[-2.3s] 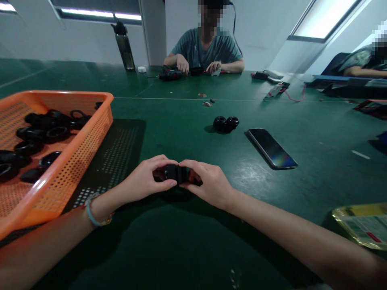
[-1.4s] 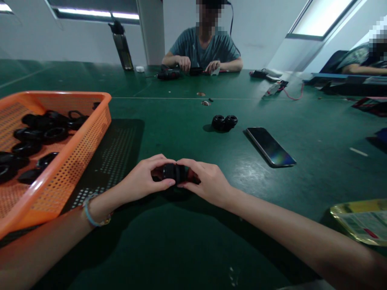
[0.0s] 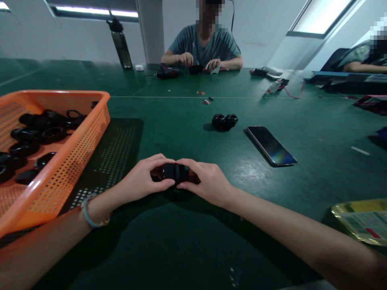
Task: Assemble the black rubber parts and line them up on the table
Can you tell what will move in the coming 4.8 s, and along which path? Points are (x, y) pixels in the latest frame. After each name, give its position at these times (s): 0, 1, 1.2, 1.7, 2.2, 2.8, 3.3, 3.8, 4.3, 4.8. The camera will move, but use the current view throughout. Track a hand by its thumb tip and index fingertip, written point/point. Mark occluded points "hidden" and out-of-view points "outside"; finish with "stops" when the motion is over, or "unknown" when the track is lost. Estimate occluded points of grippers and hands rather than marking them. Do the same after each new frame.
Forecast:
right hand: (176, 186)/(175, 164) (175, 185)/(176, 165) (174, 184)/(175, 165) (174, 184)/(175, 164) (173, 188)/(175, 161) (180, 180)/(177, 167) (180, 179)/(177, 166) (179, 180)/(178, 166) (178, 182)/(178, 166) (178, 184)/(178, 167)

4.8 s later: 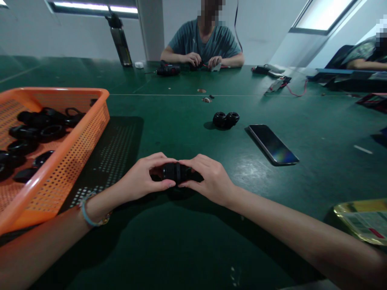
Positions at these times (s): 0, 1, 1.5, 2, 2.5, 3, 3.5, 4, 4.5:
left hand: (175, 182)/(178, 168) (176, 182)/(179, 160) (177, 182)/(179, 165) (178, 183)/(179, 166) (179, 184)/(179, 167) (180, 186)/(179, 168) (181, 187)/(179, 167) (181, 188)/(178, 168) (180, 183)/(177, 164)

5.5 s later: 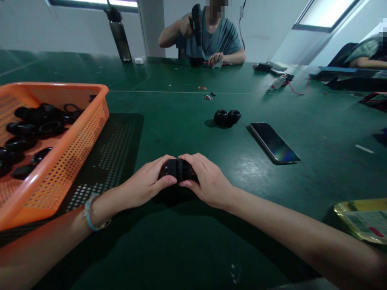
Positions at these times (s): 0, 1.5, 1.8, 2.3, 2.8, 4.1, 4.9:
left hand: (181, 175)/(179, 168) (184, 176)/(177, 167) (185, 176)/(177, 167) (179, 171)/(181, 167) (179, 176)/(180, 167) (179, 183)/(179, 167) (177, 174)/(179, 169)
right hand: (177, 181)/(176, 163) (180, 174)/(177, 167) (179, 171)/(176, 166) (180, 182)/(177, 160) (180, 181)/(178, 163) (181, 176)/(179, 169) (179, 186)/(178, 162)

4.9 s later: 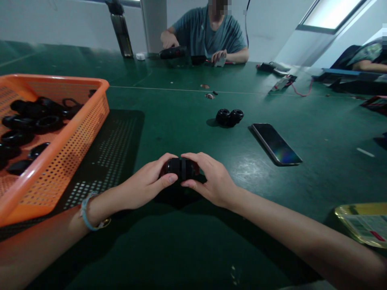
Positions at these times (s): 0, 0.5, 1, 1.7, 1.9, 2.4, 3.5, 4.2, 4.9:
left hand: (179, 174)/(180, 168) (182, 177)/(182, 167) (181, 179)/(181, 166) (179, 182)/(179, 167) (181, 184)/(179, 168) (180, 176)/(181, 167) (183, 176)/(181, 167) (181, 182)/(179, 166) (180, 177)/(180, 163)
right hand: (181, 185)/(179, 161) (183, 183)/(181, 164) (182, 176)/(180, 166) (183, 175)/(180, 170) (183, 175)/(180, 172) (177, 183)/(177, 161) (181, 176)/(181, 163) (183, 176)/(181, 168) (180, 179)/(179, 161)

